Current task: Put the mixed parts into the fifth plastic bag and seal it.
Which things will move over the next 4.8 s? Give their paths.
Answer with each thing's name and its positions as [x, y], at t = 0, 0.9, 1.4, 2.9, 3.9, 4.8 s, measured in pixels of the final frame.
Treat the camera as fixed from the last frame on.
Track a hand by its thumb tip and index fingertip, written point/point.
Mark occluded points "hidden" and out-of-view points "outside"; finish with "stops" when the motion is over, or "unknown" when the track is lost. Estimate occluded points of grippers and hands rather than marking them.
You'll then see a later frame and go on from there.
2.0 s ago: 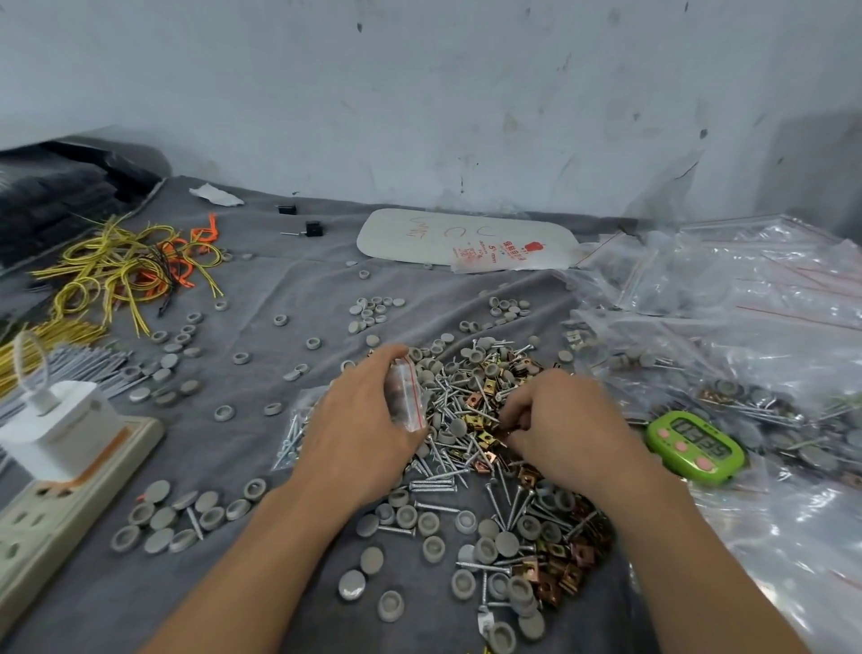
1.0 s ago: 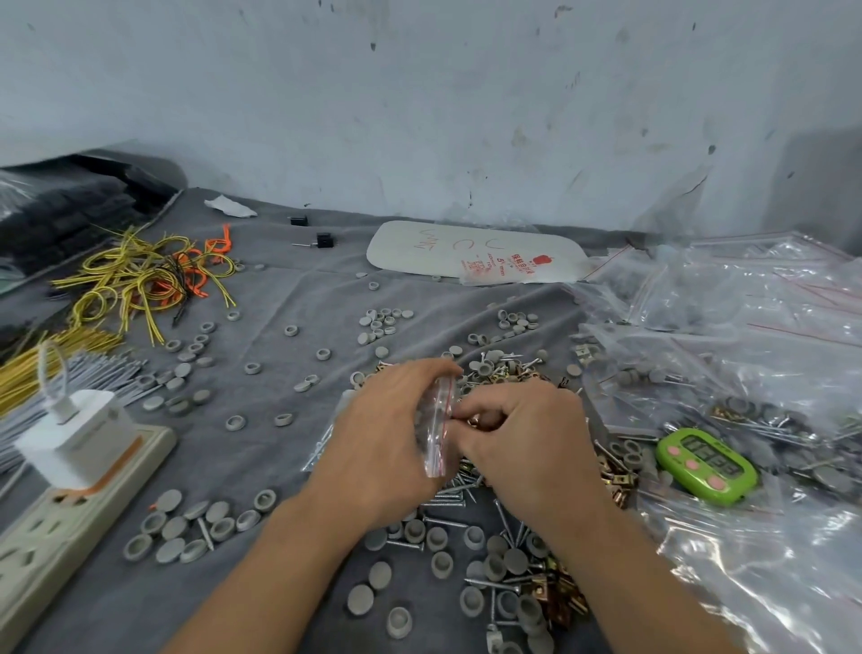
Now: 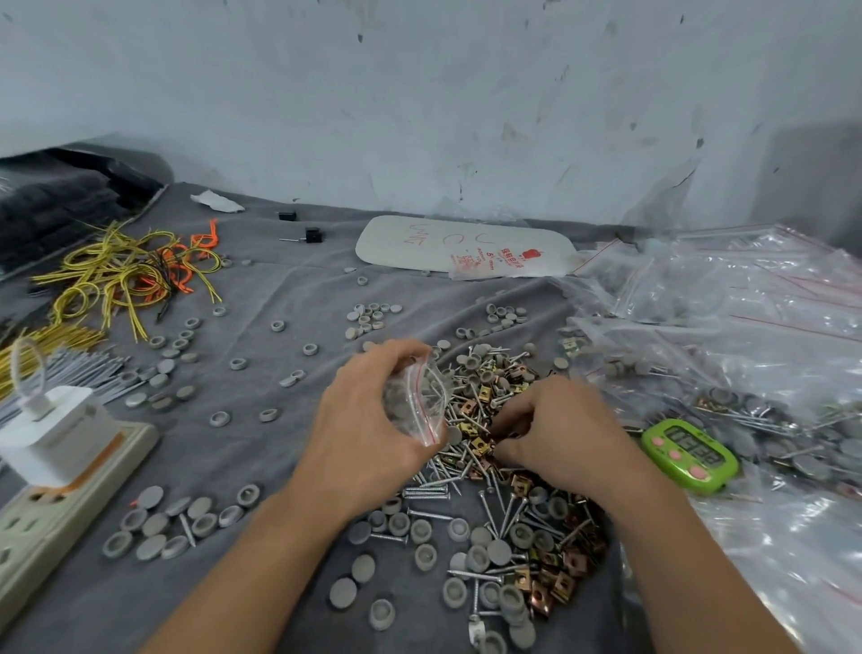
right hand: [488, 446]/[483, 431] [440, 416]/[444, 405] [499, 395]/[475, 399] [496, 432]/[472, 427] [480, 402]/[480, 413] [476, 418]/[479, 416]

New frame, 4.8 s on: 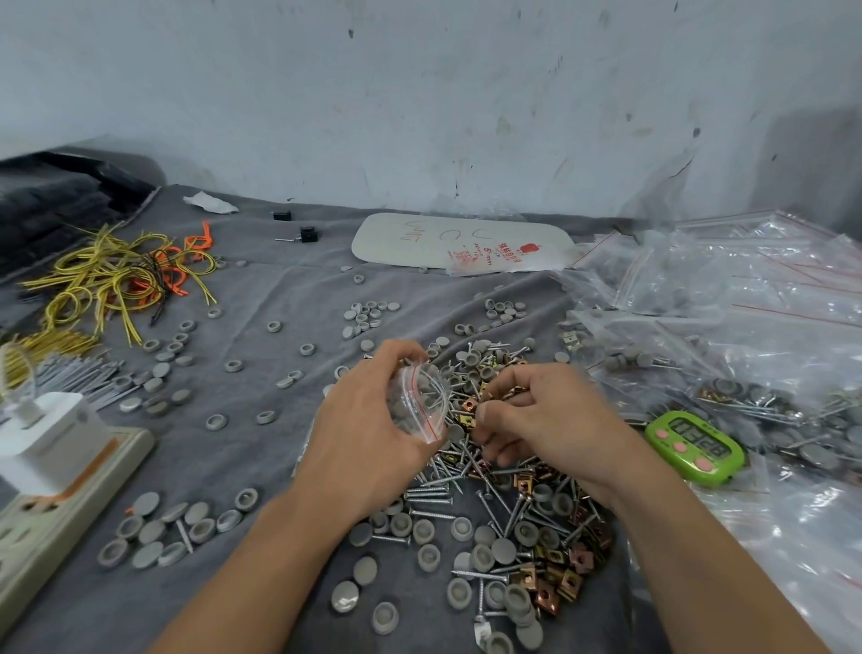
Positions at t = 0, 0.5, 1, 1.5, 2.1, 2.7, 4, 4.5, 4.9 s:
clear zip bag of mixed parts: [416, 401] [421, 405] [420, 404] [422, 406] [429, 417] [400, 431] [433, 408] stops
left hand: [447, 428]/[433, 363] [451, 433]/[437, 366] [459, 438]/[438, 366] [454, 438]/[438, 370] [453, 442]/[447, 370] [265, 305]/[291, 288] [458, 427]/[445, 340] [453, 432]/[442, 360] [454, 429]/[443, 360]
right hand: [477, 415]/[480, 413] [468, 403]/[477, 420] [489, 401]/[470, 393] [485, 400]/[483, 425] [424, 410]/[404, 405] [496, 355]/[479, 377] [471, 382]/[457, 362] [483, 422]/[469, 409] [485, 404]/[477, 407]

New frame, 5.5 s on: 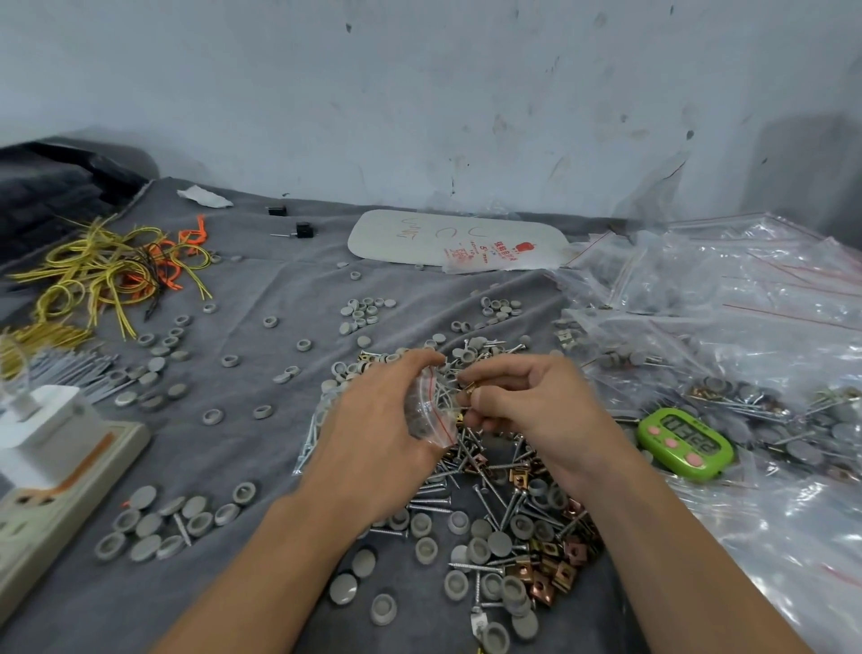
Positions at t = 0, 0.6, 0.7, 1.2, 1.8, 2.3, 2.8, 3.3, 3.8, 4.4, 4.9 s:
clear zip bag of mixed parts: [428, 407] [434, 413] [435, 415] [405, 424] [421, 426] [434, 419] [426, 404] [434, 409] [411, 398] [390, 398] [411, 447]
left hand: [452, 432]/[443, 358] [452, 432]/[449, 357] [456, 438]/[457, 356] [274, 361]/[283, 336] [376, 409]/[385, 375] [457, 469]/[454, 372] [445, 449]/[442, 339] [464, 453]/[447, 333] [412, 349]/[409, 321] [357, 316]/[352, 307] [365, 367]/[358, 357]
right hand: [469, 405]/[458, 384] [439, 399]/[430, 381] [423, 405]/[406, 407] [465, 401]/[445, 386] [498, 422]/[493, 425] [466, 468]/[459, 454] [482, 402]/[492, 397] [472, 350]/[469, 371] [435, 409]/[436, 351] [441, 342]/[444, 320] [457, 400]/[458, 390]

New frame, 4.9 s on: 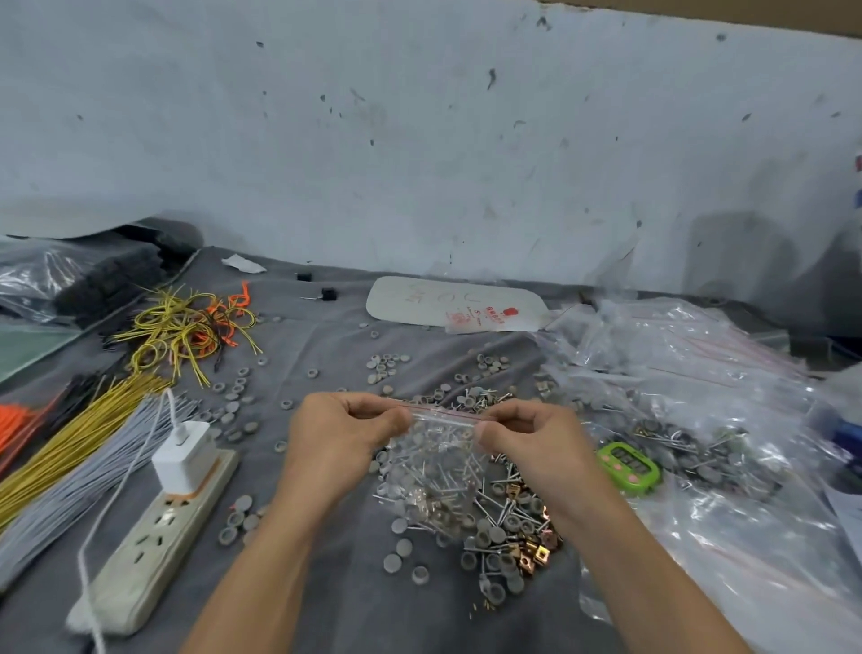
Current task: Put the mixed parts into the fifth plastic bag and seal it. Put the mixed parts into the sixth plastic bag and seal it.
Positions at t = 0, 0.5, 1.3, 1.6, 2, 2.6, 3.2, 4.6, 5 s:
clear zip bag of mixed parts: [438, 465] [438, 465] [450, 466] [447, 474] [450, 465] [437, 456] [453, 415] [612, 400] [640, 418]
left hand: [411, 412]/[409, 405] [405, 417]/[405, 419] [456, 420]/[456, 414] [459, 427]/[459, 422] [449, 413]/[451, 420] [416, 394]/[432, 415] [441, 464]/[451, 473] [623, 408]/[625, 400] [610, 420]/[627, 413]
right hand: [470, 433]/[471, 426] [466, 433]/[476, 436] [460, 415]/[462, 414] [457, 422]/[453, 420] [476, 418]/[478, 411] [445, 463]/[437, 451] [463, 453]/[458, 449] [632, 405]/[630, 399] [689, 444]/[654, 410]

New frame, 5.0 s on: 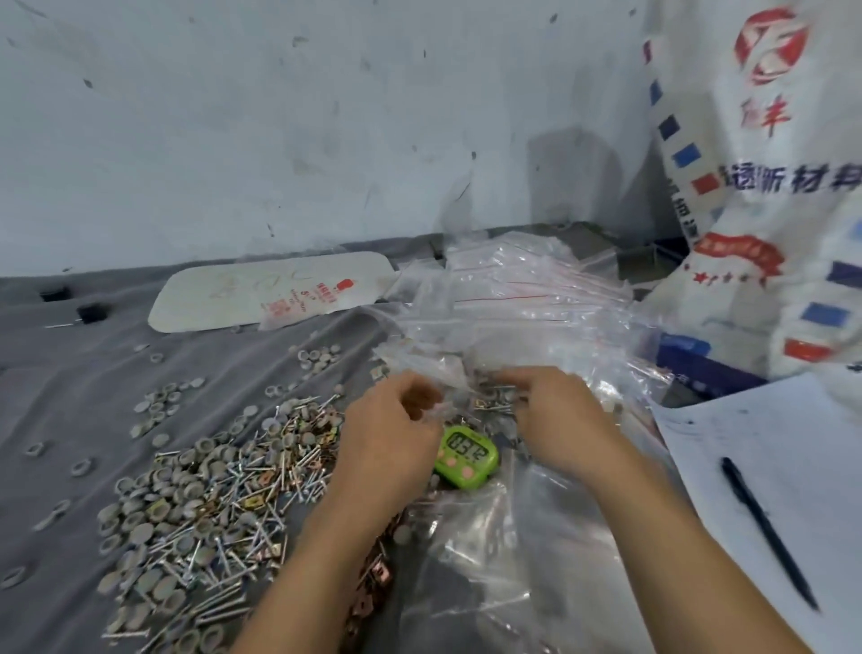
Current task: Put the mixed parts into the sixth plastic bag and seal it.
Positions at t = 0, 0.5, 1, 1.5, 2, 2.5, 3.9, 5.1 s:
clear zip bag of mixed parts: [478, 388] [501, 397] stops
clear zip bag with red strip: hidden [511, 595] [397, 647] [266, 584] [181, 596] [255, 554] outside outside
left hand: [430, 413]/[444, 402] [474, 561]/[485, 524] [373, 598]/[376, 520] [226, 575]/[221, 556] [191, 560]/[183, 544] [198, 570]/[212, 545] outside outside
right hand: [523, 412]/[485, 380] [500, 514]/[478, 465] [416, 596]/[364, 567] [298, 517]/[300, 506] [181, 518]/[186, 549] [256, 618]/[235, 607] outside outside

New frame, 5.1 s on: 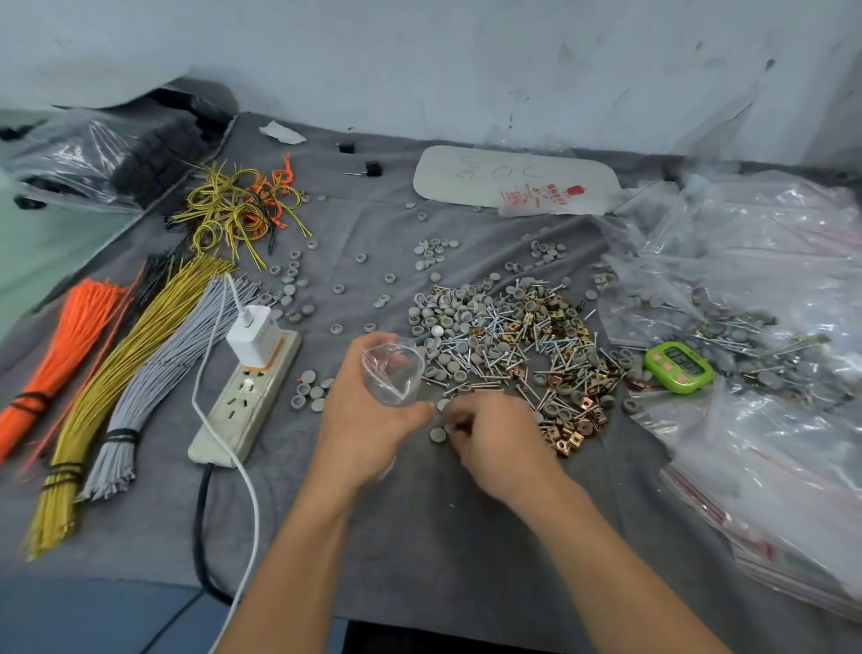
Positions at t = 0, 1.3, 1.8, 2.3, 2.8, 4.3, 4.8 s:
clear zip bag with red strip: [391, 378] [409, 374] [450, 396] [443, 374] [482, 367] [459, 354] [464, 363]
left hand: [432, 412]/[403, 348] [402, 403]/[420, 340] [439, 429]/[454, 361] [453, 387]/[454, 345] [482, 386]/[491, 339] [487, 365]/[468, 334] [492, 375]/[483, 347]
right hand: [454, 428]/[438, 424] [478, 417]/[487, 408] [480, 387]/[482, 380] [509, 377]/[496, 375] [501, 397]/[495, 388] [506, 363]/[499, 358] [455, 351]/[456, 369]

